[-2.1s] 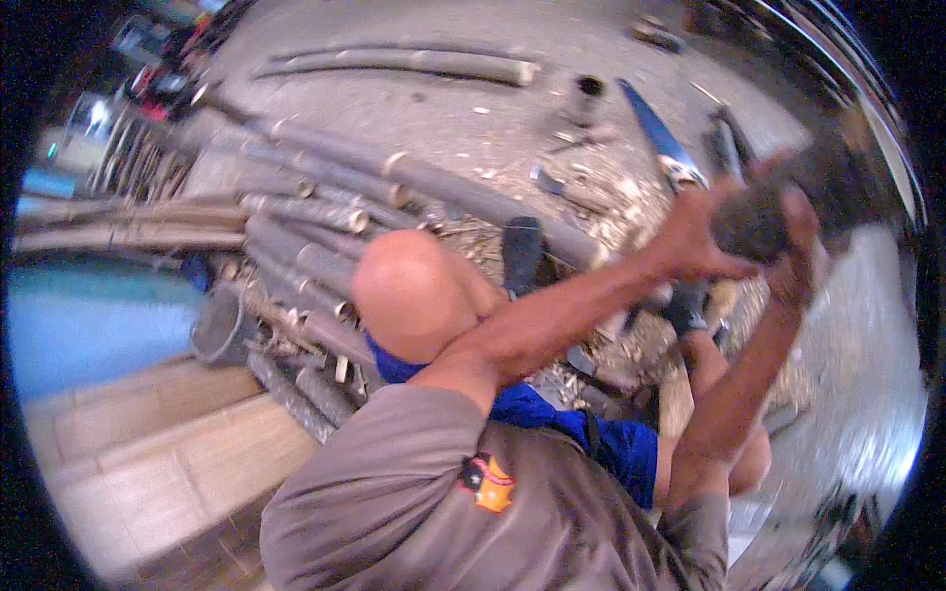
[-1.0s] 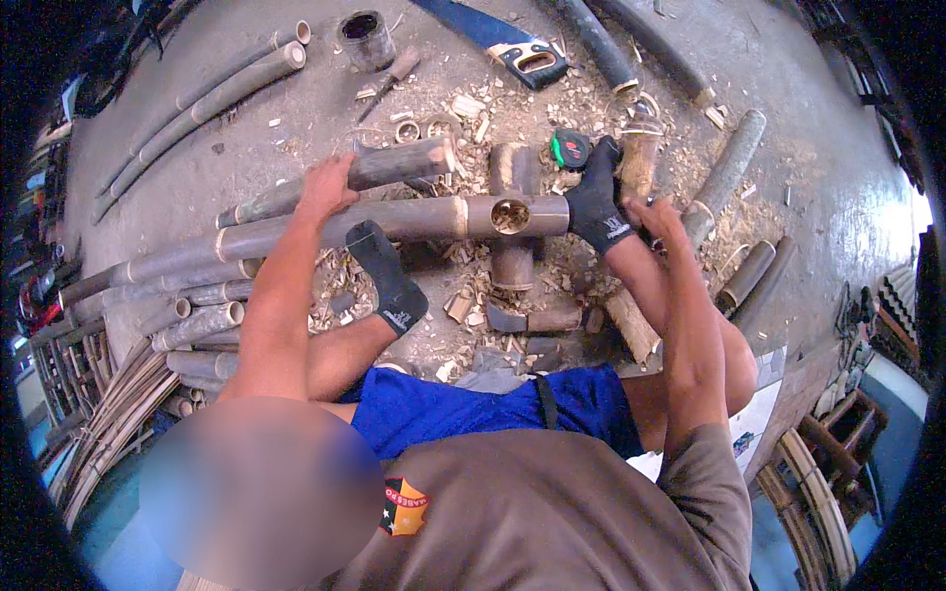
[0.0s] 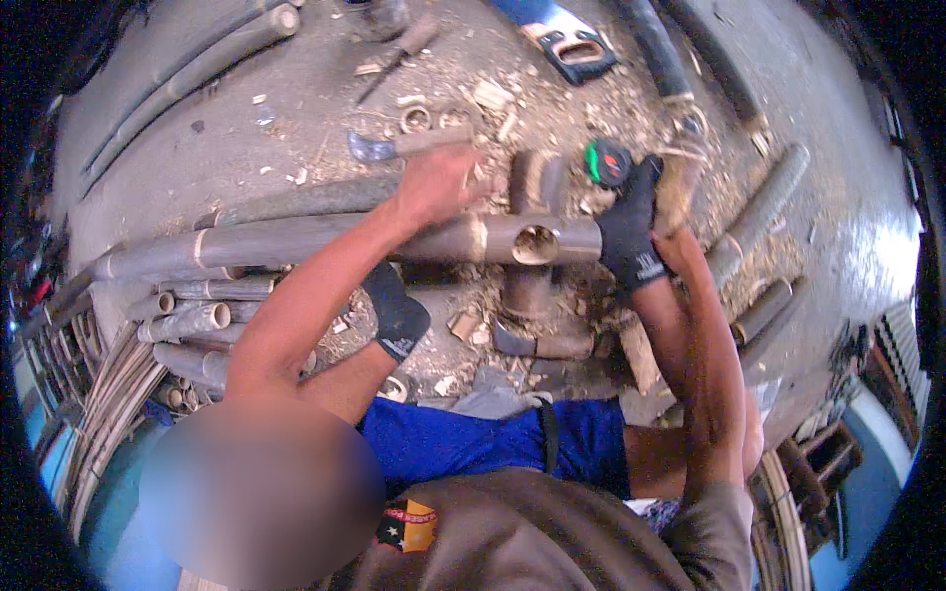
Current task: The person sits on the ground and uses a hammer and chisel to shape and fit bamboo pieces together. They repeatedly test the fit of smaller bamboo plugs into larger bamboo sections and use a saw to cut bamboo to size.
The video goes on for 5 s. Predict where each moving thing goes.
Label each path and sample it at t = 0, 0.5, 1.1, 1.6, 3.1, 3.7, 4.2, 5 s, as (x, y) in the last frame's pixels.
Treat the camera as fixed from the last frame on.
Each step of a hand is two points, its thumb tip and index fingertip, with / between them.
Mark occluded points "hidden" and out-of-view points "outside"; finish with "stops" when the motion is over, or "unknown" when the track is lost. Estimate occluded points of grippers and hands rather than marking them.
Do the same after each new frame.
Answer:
frayed bamboo mallet: (678, 180) (675, 185) (669, 183) (733, 167) (710, 165) (659, 150) (691, 139) (674, 176)
wooden-handled chisel: (404, 55) (412, 46) outside (505, 143) (518, 191) (515, 183) (511, 190) (551, 189)
left hand: (496, 191)/(480, 155) (422, 62)/(401, 48) outside (511, 115)/(511, 125) (555, 184)/(537, 190) (554, 188)/(540, 193) (542, 198)/(536, 198) (584, 188)/(567, 175)
right hand: (648, 229)/(656, 220) (650, 232)/(672, 238) (641, 229)/(662, 231) (708, 214)/(741, 208) (653, 157)/(679, 48) (643, 144)/(642, 9) (615, 209)/(617, 130) (663, 254)/(695, 189)

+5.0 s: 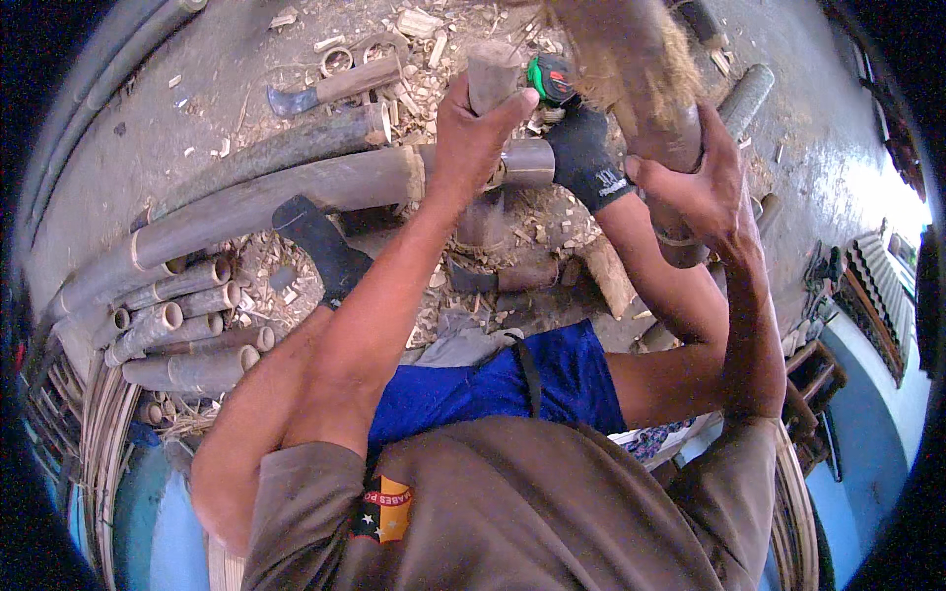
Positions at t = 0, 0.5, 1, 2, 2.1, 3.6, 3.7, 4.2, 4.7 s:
frayed bamboo mallet: (639, 74) (642, 53) (670, 61) (634, 112) (634, 111) (626, 151) (651, 147) (624, 116) (573, 54)
wooden-handled chisel: (495, 89) (479, 91) (485, 108) (483, 105) (482, 104) (431, 89) (445, 89) (456, 106) (459, 101)
left hand: (534, 95)/(513, 84) (522, 93)/(499, 98) (515, 125)/(502, 111) (521, 119)/(501, 120) (522, 121)/(500, 120) (478, 99)/(465, 90) (492, 92)/(475, 99) (496, 118)/(474, 109) (498, 128)/(484, 123)
right hand: (635, 157)/(663, 89) (627, 111)/(653, 32) (595, 132)/(620, 30) (629, 189)/(664, 130) (629, 188)/(664, 127) (611, 243)/(655, 172) (624, 231)/(670, 165) (613, 206)/(653, 143) (583, 155)/(623, 68)

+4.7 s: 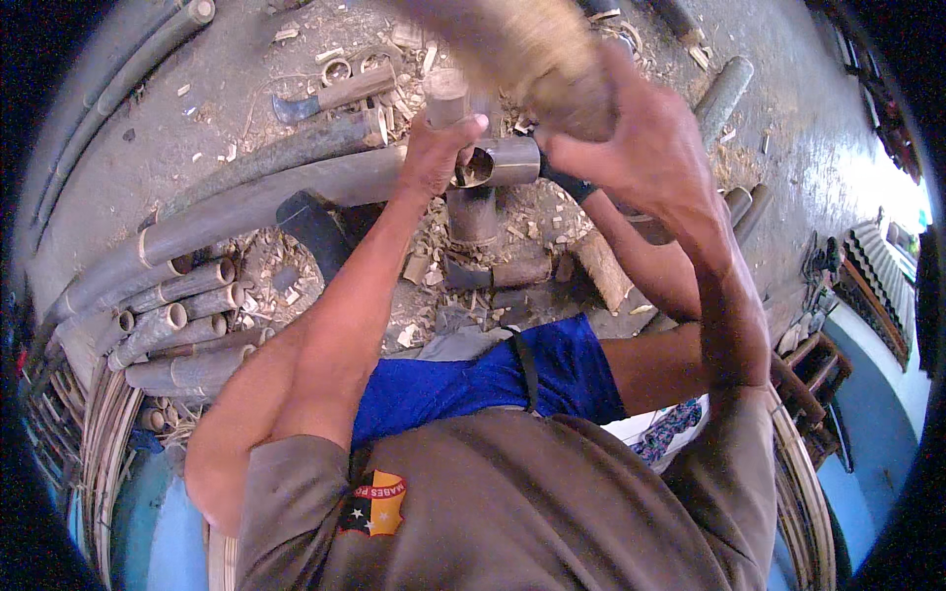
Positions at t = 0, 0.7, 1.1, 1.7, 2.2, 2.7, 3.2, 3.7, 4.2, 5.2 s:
frayed bamboo mallet: (540, 52) (605, 110) (539, 159) (625, 269) (623, 271) (632, 286) (603, 293) (595, 262) (666, 115) (621, 85)
wooden-handled chisel: (448, 106) (455, 94) (440, 126) (424, 161) (420, 141) (539, 199) (526, 205) (523, 211) (501, 154) outside
long bamboo pole with hole: (293, 186) (293, 186) (293, 186) (262, 208) (262, 197) (269, 192) (269, 192) (269, 192) (235, 198) (215, 200)
left hand: (485, 128)/(472, 126) (489, 113)/(477, 112) (519, 174)/(510, 146) (416, 166)/(426, 138) (423, 164)/(424, 134) (549, 215)/(549, 176) (528, 225)/(543, 196) (530, 225)/(541, 198) (484, 170)/(495, 139) (426, 189)/(410, 132)
right hand: (554, 137)/(587, 61) (580, 212)/(635, 141) (543, 261)/(585, 189) (595, 330)/(603, 288) (591, 343)/(621, 287) (579, 362)/(619, 305) (546, 373)/(587, 320) (548, 311)/(584, 275) (655, 138)/(680, 135) outside

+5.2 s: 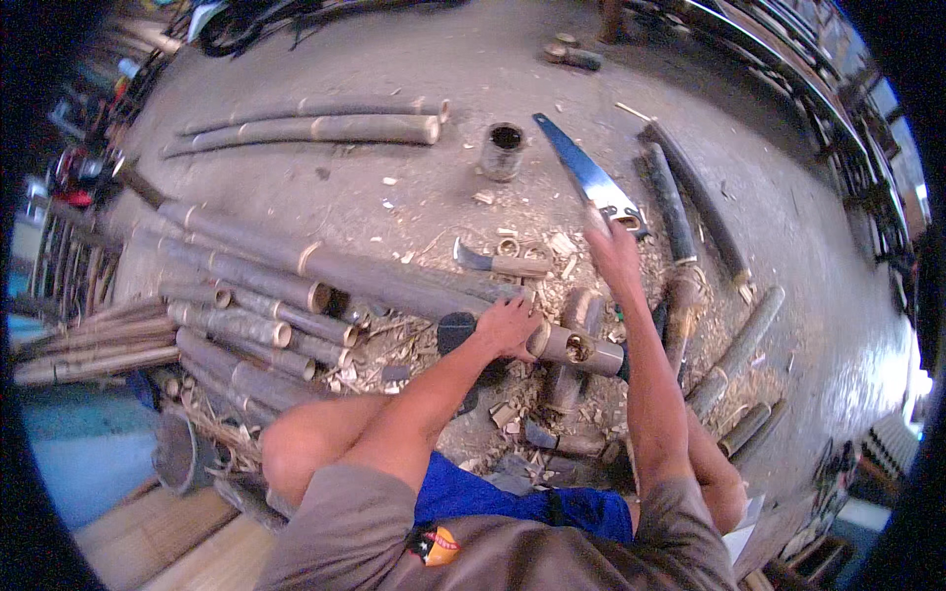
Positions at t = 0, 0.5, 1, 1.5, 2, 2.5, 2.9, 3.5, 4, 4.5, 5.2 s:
wooden-handled chisel: (596, 219) (538, 163) (590, 406) (585, 395) (610, 366) (580, 385) (580, 377) (595, 340) (584, 373) (584, 369) (614, 385)
long bamboo pole with hole: (377, 282) (381, 285) (426, 296) (427, 295) (432, 305) (434, 296) stops
left hand: (530, 362)/(533, 318) (525, 367)/(530, 322) (542, 363)/(553, 322) (549, 365)/(547, 327) (551, 369)/(544, 332) (560, 363)/(548, 327) (568, 357)/(548, 327) (570, 362)/(545, 329) (570, 355)/(547, 325) (573, 355)/(547, 326) (565, 368)/(547, 327)
right hand: (589, 231)/(595, 224) (531, 164)/(543, 167) (582, 419)/(603, 399) (576, 403)/(596, 383) (603, 367)/(615, 369) (577, 398)/(588, 383) (580, 394)/(586, 382) (586, 344)/(596, 341) (585, 390)/(591, 378) (582, 381)/(588, 379) (601, 392)/(613, 382)

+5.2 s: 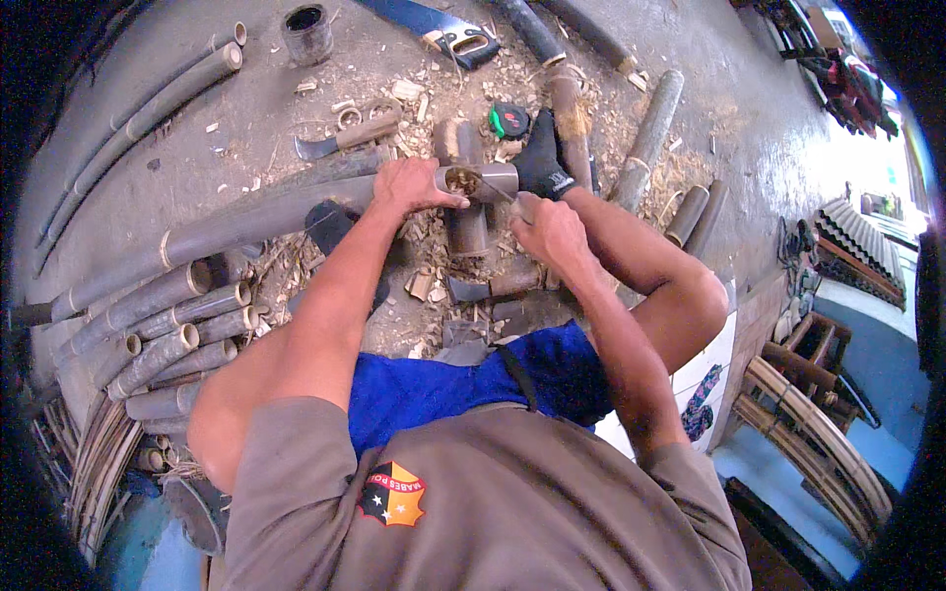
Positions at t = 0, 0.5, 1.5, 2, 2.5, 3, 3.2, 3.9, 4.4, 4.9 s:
wooden-handled chisel: (523, 205) (506, 200) (507, 174) (495, 173) (516, 173) (469, 100) (456, 135) (438, 145) (446, 136) (430, 137)
long bamboo pole with hole: (293, 208) (295, 214) (294, 208) (300, 209) (297, 214) (314, 211) stops
left hand: (462, 210)/(426, 177) (452, 216)/(426, 180) (453, 212)/(426, 179) (454, 217)/(428, 185) (449, 215)/(429, 177) (499, 143)/(487, 131) (484, 149)/(474, 140) (457, 152)/(454, 151) (473, 158)/(457, 138) (463, 154)/(454, 140)
right hand: (511, 217)/(521, 203) (503, 199)/(511, 196) (503, 178)/(512, 176) (496, 176)/(505, 171) (514, 181)/(524, 158) (451, 101)/(454, 94) (435, 104)/(441, 120) (415, 106)/(423, 123) (432, 103)/(437, 118) (409, 103)/(416, 120)

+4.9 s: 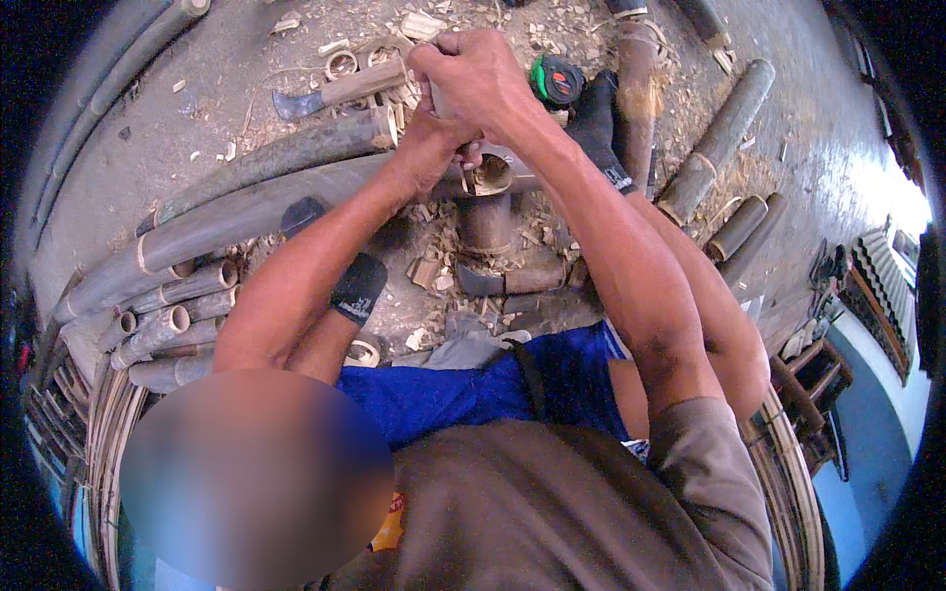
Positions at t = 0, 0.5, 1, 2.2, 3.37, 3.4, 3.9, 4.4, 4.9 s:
wooden-handled chisel: (445, 106) (464, 232) (513, 111) (508, 197) (524, 144) (523, 160) (526, 109) (520, 104) (509, 181)
left hand: (491, 133)/(480, 107) (494, 218)/(501, 176) (539, 147)/(528, 97) (532, 223)/(535, 189) (554, 156)/(530, 116) (554, 177)/(536, 130) (562, 143)/(522, 70) (559, 138)/(518, 73) (527, 203)/(530, 163)
right hand: (414, 59)/(426, 80) (414, 216)/(435, 203) (460, 60)/(492, 101) (494, 184)/(502, 208) (487, 85)/(504, 122) (491, 106)/(507, 144) (495, 49)/(506, 88) (499, 40)/(498, 72) (513, 144)/(512, 173)

